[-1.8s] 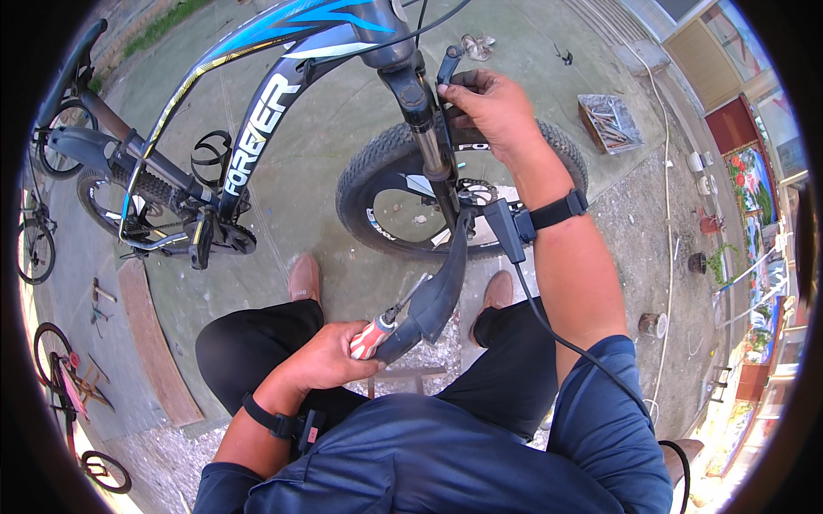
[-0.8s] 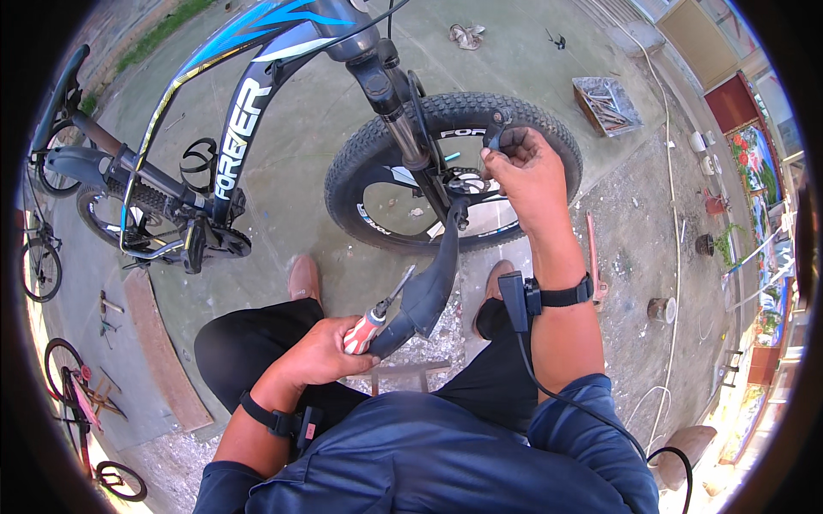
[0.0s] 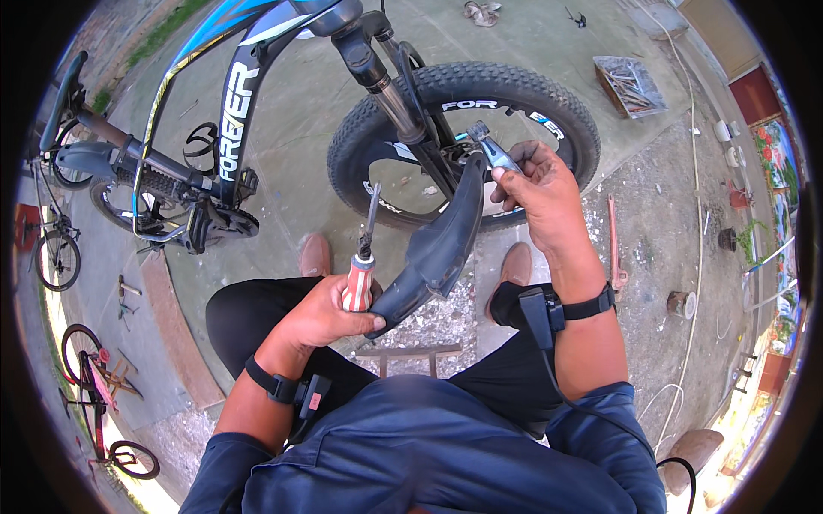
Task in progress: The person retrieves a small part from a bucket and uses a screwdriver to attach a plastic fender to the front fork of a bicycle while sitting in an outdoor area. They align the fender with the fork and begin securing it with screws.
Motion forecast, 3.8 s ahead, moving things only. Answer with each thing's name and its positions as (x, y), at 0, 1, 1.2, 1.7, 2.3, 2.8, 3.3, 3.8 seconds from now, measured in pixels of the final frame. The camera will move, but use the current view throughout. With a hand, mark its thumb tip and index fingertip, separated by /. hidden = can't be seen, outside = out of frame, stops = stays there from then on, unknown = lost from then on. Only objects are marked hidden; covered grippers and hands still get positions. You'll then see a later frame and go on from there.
dark gray plastic fender: (436, 251) (424, 239) (423, 237) (417, 235) (432, 231) (430, 240) (419, 243) (420, 246)
red and white striped screwdriver: (363, 262) (340, 253) (338, 252) (330, 245) (349, 234) (358, 245) (355, 250) (361, 256)
small black mounting bracket: (492, 149) (489, 151) (488, 151) (486, 150) (488, 287) (485, 296) (471, 303) (463, 303)
left hand: (382, 326)/(371, 304) (372, 318)/(360, 290) (371, 317)/(363, 286) (366, 311)/(359, 280) (386, 312)/(383, 283) (391, 323)/(384, 291) (388, 326)/(381, 296) (390, 329)/(384, 301)
right hand: (499, 169)/(507, 161) (499, 167)/(491, 152) (497, 168)/(491, 151) (499, 164)/(493, 150) (489, 306)/(494, 286) (496, 306)/(498, 289) (494, 296)/(483, 288) (485, 306)/(481, 289)

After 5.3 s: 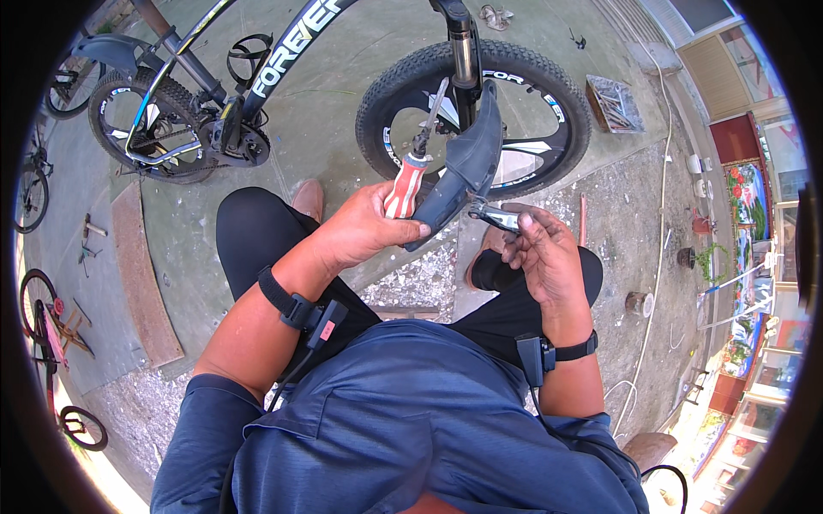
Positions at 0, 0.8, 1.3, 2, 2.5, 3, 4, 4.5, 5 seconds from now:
right hand: (525, 213)/(510, 210) (486, 260)/(493, 227) (497, 238)/(501, 227) (541, 204)/(531, 214) (530, 199)/(524, 204) (520, 199)/(513, 201) (516, 202)/(503, 197) (515, 203)/(502, 199) (513, 209)/(504, 207)

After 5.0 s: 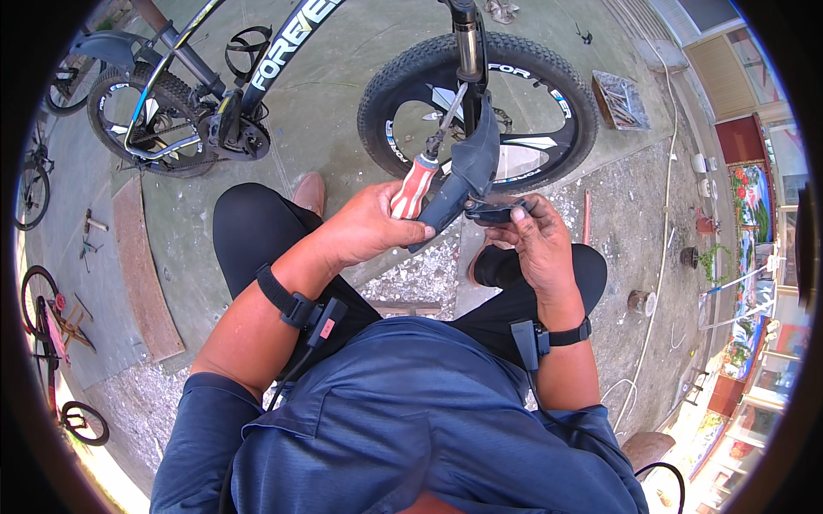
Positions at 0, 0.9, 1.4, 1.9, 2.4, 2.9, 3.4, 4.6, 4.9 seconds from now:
small black mounting bracket: (494, 212) (491, 212) (495, 214) (503, 217) (510, 215) (506, 211) (510, 210) (519, 203) (520, 203)
right hand: (517, 207)/(509, 205) (514, 209)/(513, 203) (520, 211)/(518, 203) (529, 219)/(529, 207) (533, 216)/(524, 213) (532, 214)/(518, 205) (529, 222)/(520, 196) (544, 214)/(528, 183) (543, 211)/(528, 183)

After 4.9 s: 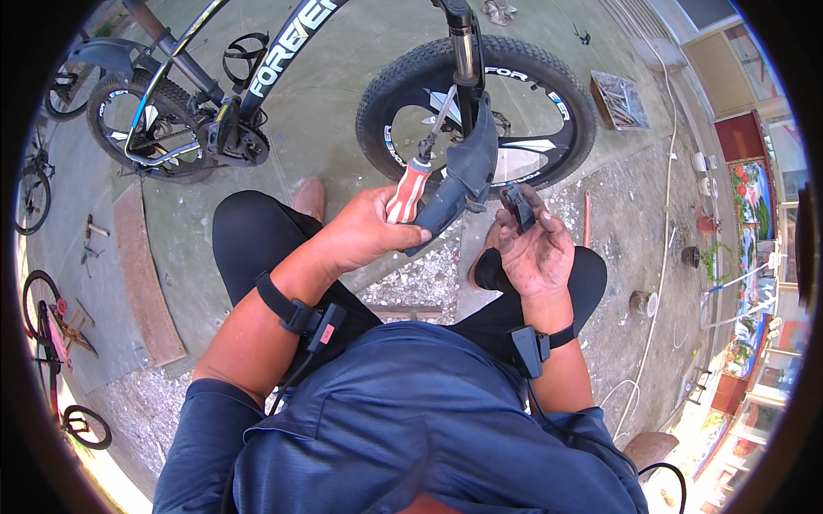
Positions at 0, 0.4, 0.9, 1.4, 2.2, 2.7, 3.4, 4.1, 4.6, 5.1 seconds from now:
dark gray plastic fender: (471, 164) (470, 166) (470, 191) (456, 219) (447, 193) (428, 193) (440, 194) (456, 183) stops
red and white striped screwdriver: (419, 167) (417, 167) (432, 197) (404, 206) (367, 173) (332, 164) (352, 161) (379, 150) stops
small black mounting bracket: (518, 207) (520, 224) (530, 207) (522, 168) (494, 184) (478, 193) (501, 171) (516, 168) (521, 163) (521, 163)
left hand: (429, 238)/(419, 213) (428, 239)/(419, 212) (425, 256)/(418, 237) (402, 263)/(395, 248) (382, 240)/(373, 218) (352, 235)/(353, 214) (366, 229)/(366, 212) (396, 219)/(394, 199) (403, 220)/(399, 190) (404, 220)/(402, 189)
right hand: (541, 214)/(526, 187) (538, 211)/(524, 199) (549, 190)/(534, 186) (533, 163)/(529, 157) (456, 201)/(451, 195) (491, 187)/(481, 179) (513, 176)/(505, 155) (525, 173)/(524, 147) (532, 169)/(531, 145) (532, 169)/(531, 146)

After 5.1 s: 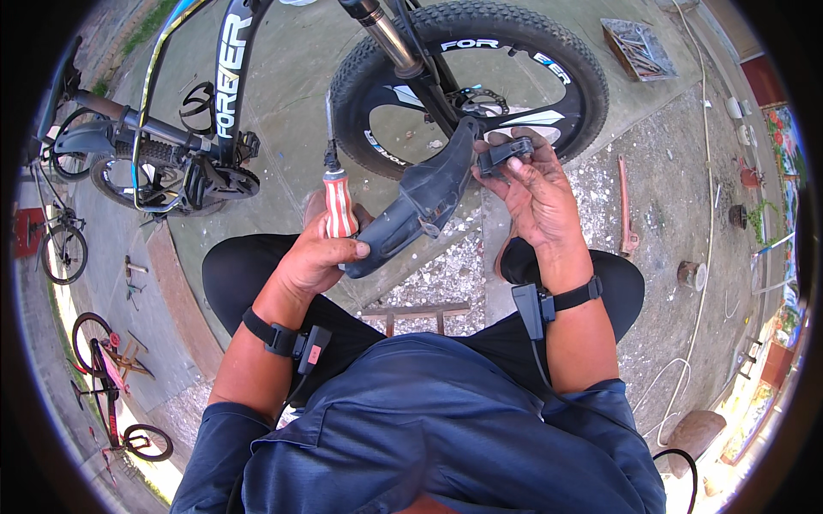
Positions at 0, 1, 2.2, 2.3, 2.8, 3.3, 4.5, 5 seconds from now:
dark gray plastic fender: (431, 193) (429, 195) (392, 264) (391, 263) (386, 257) (385, 253) (386, 255) (398, 242)
red and white striped screwdriver: (334, 177) (342, 181) (359, 226) (354, 225) (351, 220) (346, 218) (354, 218) (357, 215)
small black mounting bracket: (504, 154) (498, 154) (515, 195) (512, 197) (510, 199) (508, 208) (458, 256) (444, 242)
left hand: (364, 252)/(371, 209) (371, 254)/(369, 229) (383, 290)/(378, 282) (382, 284)/(375, 280) (380, 279)/(376, 274) (377, 277)/(375, 270) (385, 270)/(385, 266) (388, 266)/(387, 265)
right hand: (517, 161)/(515, 130) (513, 151)/(514, 132) (531, 178)/(522, 174) (529, 178)/(520, 175) (525, 181)/(521, 177) (518, 184)/(516, 180) (437, 229)/(437, 227) (424, 245)/(431, 236)

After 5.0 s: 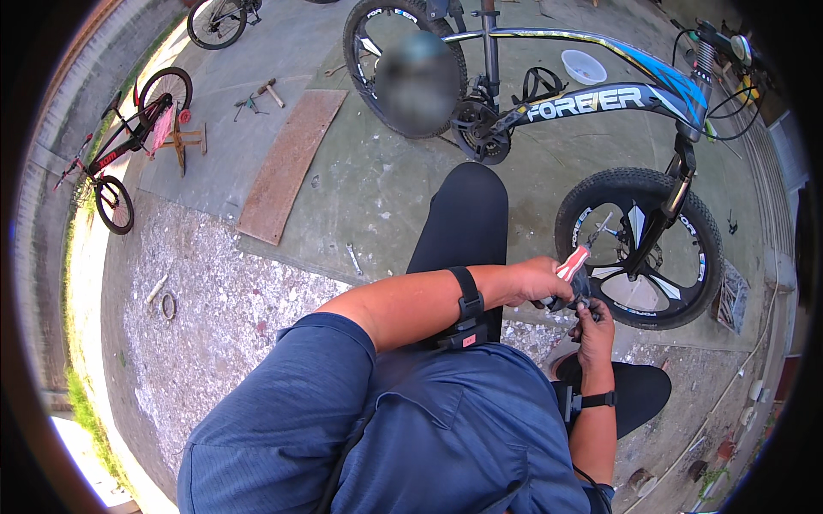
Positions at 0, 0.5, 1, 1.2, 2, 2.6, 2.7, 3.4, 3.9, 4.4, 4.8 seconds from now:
dark gray plastic fender: (576, 288) (583, 287) (587, 284) (589, 285) (593, 286) (594, 286) (594, 285) (607, 282) (609, 286) (608, 286) (599, 289)
red and white striped screwdriver: (583, 252) (576, 236) (574, 241) (576, 243) (575, 243) (574, 238) (575, 238) (576, 240) (579, 219) (576, 223) (557, 221)
small black mounting bracket: (592, 312) (594, 316) (601, 319) (601, 319) (604, 321) (607, 320) (607, 320) (617, 318) stops
left hand: (572, 296)/(565, 295) (579, 278)/(567, 276) (570, 276)/(556, 273) (574, 272)/(563, 273) (577, 268)/(567, 273) (574, 283)/(568, 269) (572, 285)/(568, 268) (564, 278)/(560, 264) (577, 262)/(585, 244) (572, 262)/(580, 248) (556, 259)/(557, 247)
right hand: (581, 304)/(584, 303) (599, 304)/(600, 305) (608, 302)/(608, 303) (609, 303)/(609, 304) (612, 303)/(612, 304) (614, 303)/(615, 304) (615, 303)/(616, 303) (624, 305)/(624, 305) (622, 304)/(621, 303) (618, 301)/(619, 301) (608, 302)/(609, 301)

